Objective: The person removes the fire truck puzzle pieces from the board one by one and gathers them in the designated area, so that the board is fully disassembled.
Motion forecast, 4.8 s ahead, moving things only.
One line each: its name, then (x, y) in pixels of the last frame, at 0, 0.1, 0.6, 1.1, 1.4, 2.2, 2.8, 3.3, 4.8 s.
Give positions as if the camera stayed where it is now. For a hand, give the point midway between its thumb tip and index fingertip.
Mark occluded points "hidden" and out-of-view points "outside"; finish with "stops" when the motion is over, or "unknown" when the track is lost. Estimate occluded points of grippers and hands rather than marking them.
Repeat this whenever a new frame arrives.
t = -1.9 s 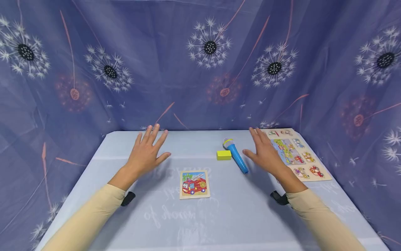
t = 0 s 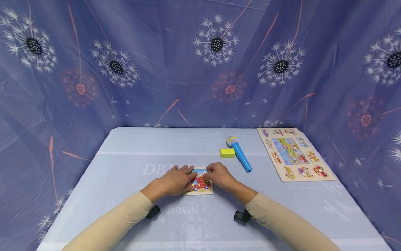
blue sky corner puzzle piece with ladder tip: (204, 172) (204, 172) (204, 172) (205, 171) (205, 172) (205, 172) (237, 177) hidden (238, 175)
right hand: (204, 176) (204, 175) (204, 176) (203, 174) (205, 176) (206, 175) (239, 178) (228, 173) (205, 184)

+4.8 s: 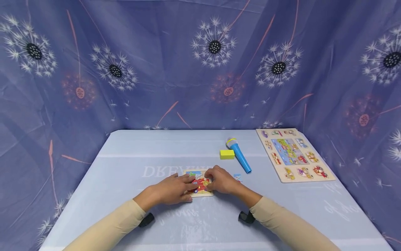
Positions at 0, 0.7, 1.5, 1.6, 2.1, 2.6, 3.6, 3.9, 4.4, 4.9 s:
red puzzle piece with ladder and yellow hose: (206, 183) (205, 182) (206, 180) (209, 179) (229, 177) (239, 191) stops
right hand: (205, 186) (205, 185) (207, 181) (210, 181) (230, 180) (241, 194) (243, 192) (238, 181) (214, 185) (206, 190)

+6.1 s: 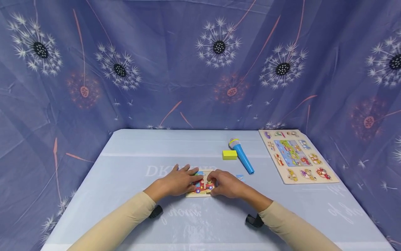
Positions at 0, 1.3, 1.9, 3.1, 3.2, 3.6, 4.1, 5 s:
red and yellow corner puzzle piece with rear wheel: (210, 188) (247, 202) stops
left hand: (200, 185) (200, 184) (200, 185) (200, 185) (200, 185) (197, 193) stops
right hand: (209, 190) (247, 206) (247, 207) (233, 185) (229, 184) (211, 179) (201, 177) (200, 179)

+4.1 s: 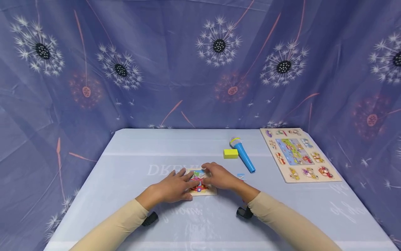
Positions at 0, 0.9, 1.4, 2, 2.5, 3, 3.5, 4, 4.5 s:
blue and green edge puzzle piece: (200, 173) (200, 173) (200, 173) (201, 173) (209, 166) (228, 170) (227, 175) (226, 175) hidden
right hand: (202, 176) (200, 178) (201, 176) (201, 176) (210, 167) (230, 172) (229, 178) (226, 177) (210, 177)

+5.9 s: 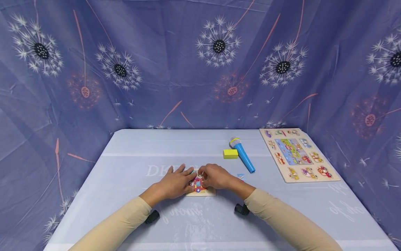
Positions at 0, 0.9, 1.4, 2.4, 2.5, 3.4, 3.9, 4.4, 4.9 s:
red center puzzle piece with blue window: (200, 181) (223, 176) (230, 185) (229, 189) stops
right hand: (200, 182) (223, 176) (230, 185) (228, 190) (228, 191) (226, 179) (212, 179) (202, 189) (200, 194)

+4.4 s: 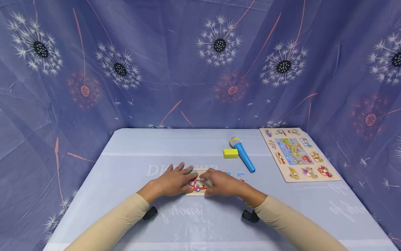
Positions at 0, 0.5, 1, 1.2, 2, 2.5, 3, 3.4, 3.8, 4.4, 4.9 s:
red and yellow edge puzzle piece with front wheel: (200, 189) (200, 189) (200, 189) (200, 189) (200, 189) (219, 183) (233, 202) stops
right hand: (202, 189) (200, 193) (200, 194) (201, 194) (202, 192) (220, 187) (234, 205) (235, 207) (234, 208) (228, 197) (219, 194)

